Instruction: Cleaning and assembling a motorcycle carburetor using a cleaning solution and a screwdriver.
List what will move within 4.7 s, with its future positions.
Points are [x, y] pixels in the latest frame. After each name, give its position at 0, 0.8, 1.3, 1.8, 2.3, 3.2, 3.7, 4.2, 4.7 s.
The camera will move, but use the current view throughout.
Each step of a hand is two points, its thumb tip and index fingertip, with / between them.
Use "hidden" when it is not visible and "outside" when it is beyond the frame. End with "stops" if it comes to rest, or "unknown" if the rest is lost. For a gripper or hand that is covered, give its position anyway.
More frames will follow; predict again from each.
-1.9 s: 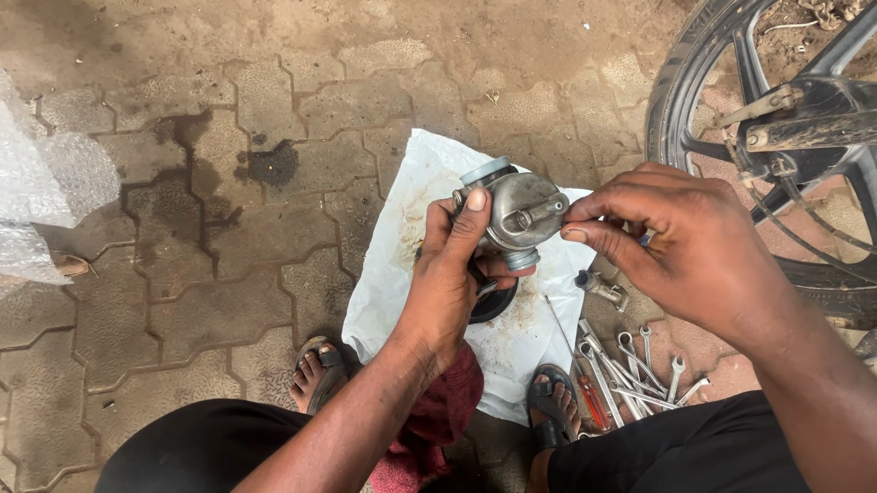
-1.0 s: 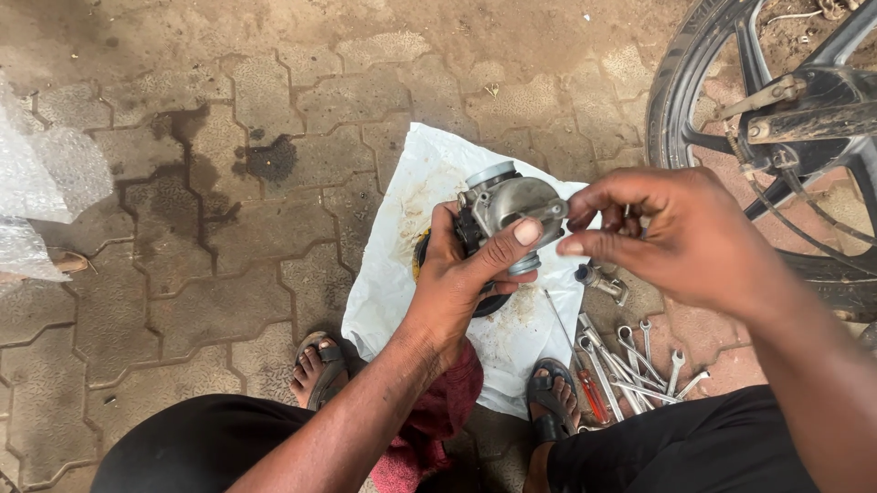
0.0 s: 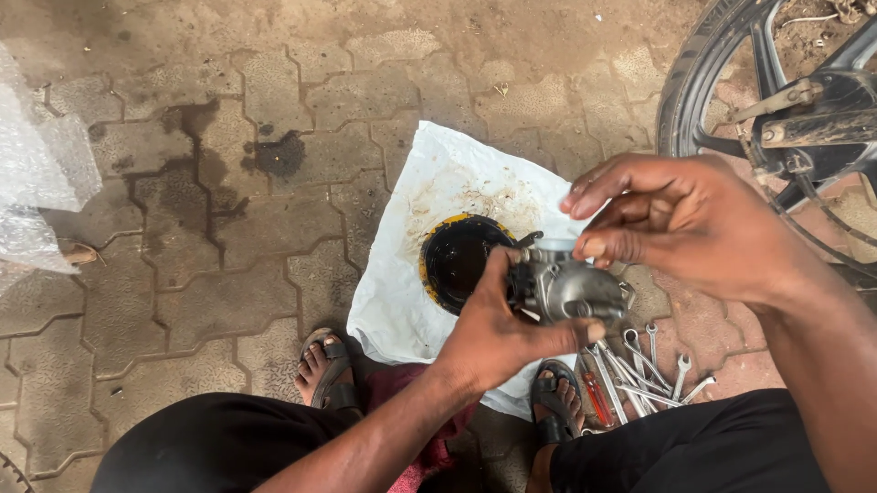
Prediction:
metal carburetor: [569, 292] [570, 307] [568, 303] [550, 265] [521, 249] [456, 132] [468, 176] [535, 251] [537, 265]
long orange-handled screwdriver: [582, 367] [582, 367] [582, 367] [582, 367] [618, 317] [688, 216] [595, 256] [576, 281] [580, 295]
left hand: [594, 332]/[537, 266] [598, 351]/[527, 276] [593, 338]/[538, 280] [567, 300]/[532, 253] [543, 275]/[506, 246] [469, 146]/[445, 152] [486, 182]/[453, 185] [543, 271]/[516, 237] [545, 281]/[515, 263]
right hand: [598, 244]/[585, 220] [572, 285]/[576, 258] [562, 273]/[555, 248] [683, 229]/[645, 227] [631, 280]/[621, 272] [680, 243]/[660, 222] [568, 267]/[624, 267] [564, 308]/[570, 286] [560, 321]/[592, 291]

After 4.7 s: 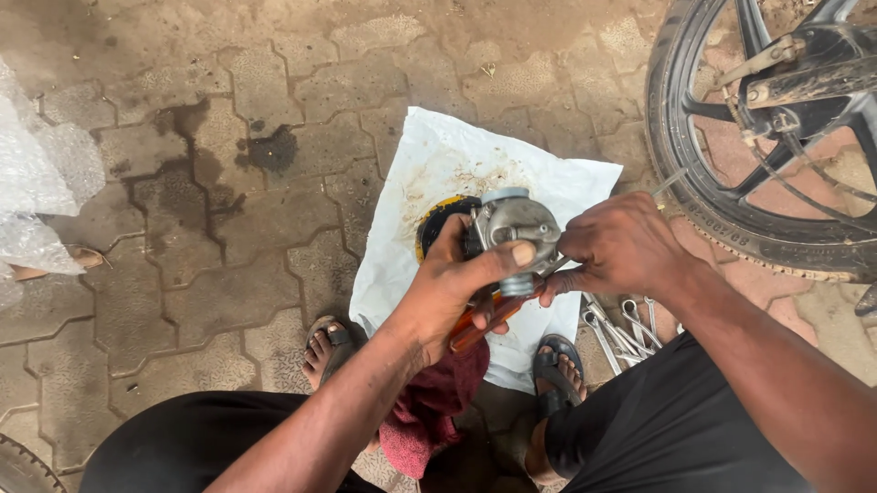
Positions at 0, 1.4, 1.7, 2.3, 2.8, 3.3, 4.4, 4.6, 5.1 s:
metal carburetor: [514, 236] [469, 222] [478, 223] [478, 215] [498, 223] [500, 222] [491, 223] [495, 224] [501, 224]
long orange-handled screwdriver: [559, 263] [559, 229] [545, 244] [536, 243] [546, 252] [507, 267] [764, 136] [739, 138] [706, 141]
left hand: [518, 249]/[496, 236] [471, 234]/[457, 223] [478, 236]/[469, 223] [478, 223]/[466, 219] [510, 236]/[485, 223] [515, 236]/[485, 223] [510, 236]/[475, 222] [514, 239]/[477, 223] [521, 243]/[481, 224]
right hand: [547, 292]/[577, 261] [712, 130]/[692, 134] [655, 140]/[636, 145] [618, 162]/[598, 172] [657, 174]/[620, 199] [572, 186]/[546, 196] [748, 140]/[725, 127] [704, 162]/[687, 146] [674, 167]/[658, 154]

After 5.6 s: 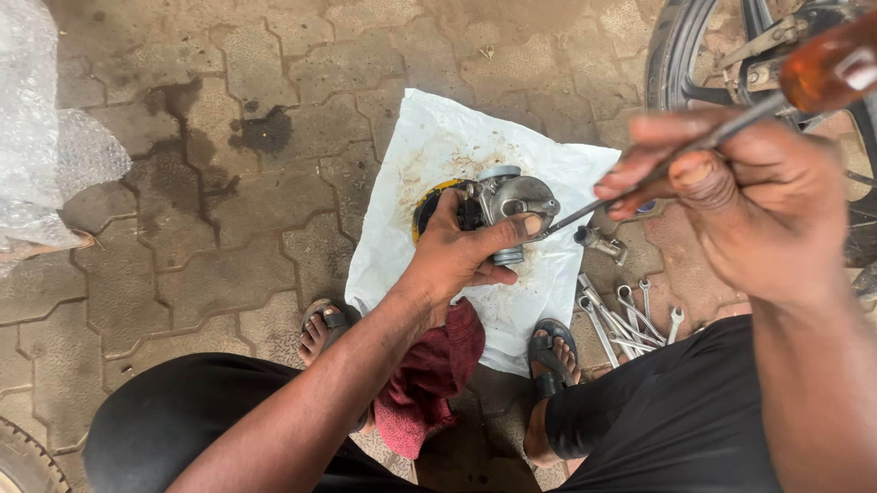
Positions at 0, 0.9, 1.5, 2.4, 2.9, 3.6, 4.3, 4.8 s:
metal carburetor: [510, 207] [513, 206] [513, 212] [518, 217] [518, 221] [531, 233] [539, 239] [540, 241]
long orange-handled screwdriver: [726, 130] [728, 136] [720, 168] [720, 152] [717, 153] [695, 143] [698, 189] [686, 179]
left hand: [531, 222]/[490, 202] [530, 223]/[492, 204] [532, 227]/[493, 210] [532, 234]/[495, 209] [538, 243]/[497, 213] [553, 259]/[506, 227] [556, 263]/[516, 231] [558, 264]/[516, 232]
right hand: [672, 169]/[652, 137] [687, 164]/[672, 132] [660, 176]/[670, 164] [653, 173]/[663, 159] [797, 131]/[743, 134] [696, 147]/[681, 146] [636, 189]/[656, 158] [672, 184]/[673, 148]

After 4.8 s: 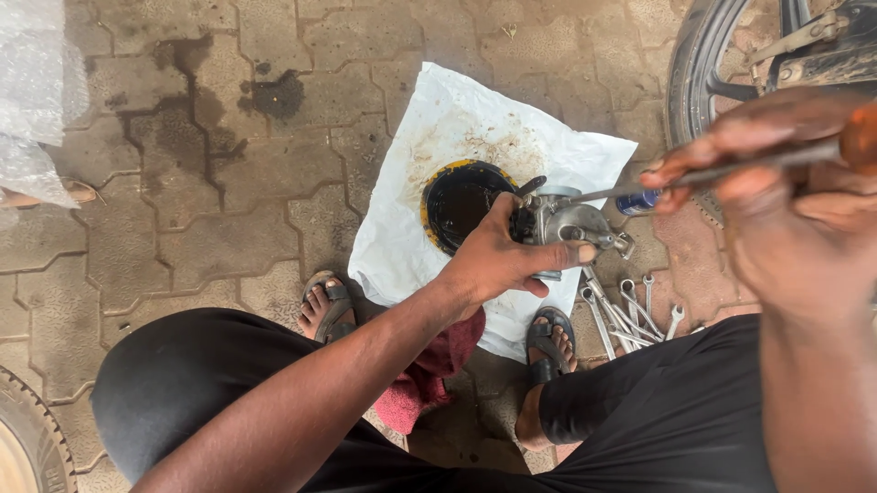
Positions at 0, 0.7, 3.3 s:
metal carburetor: [565, 227] [565, 230] [534, 331]
long orange-handled screwdriver: [747, 167] [739, 166] [670, 429]
left hand: [585, 252]/[537, 218] [586, 256]/[536, 219] [498, 273]/[518, 299]
right hand: [731, 171]/[735, 133] [736, 176]/[733, 146] outside

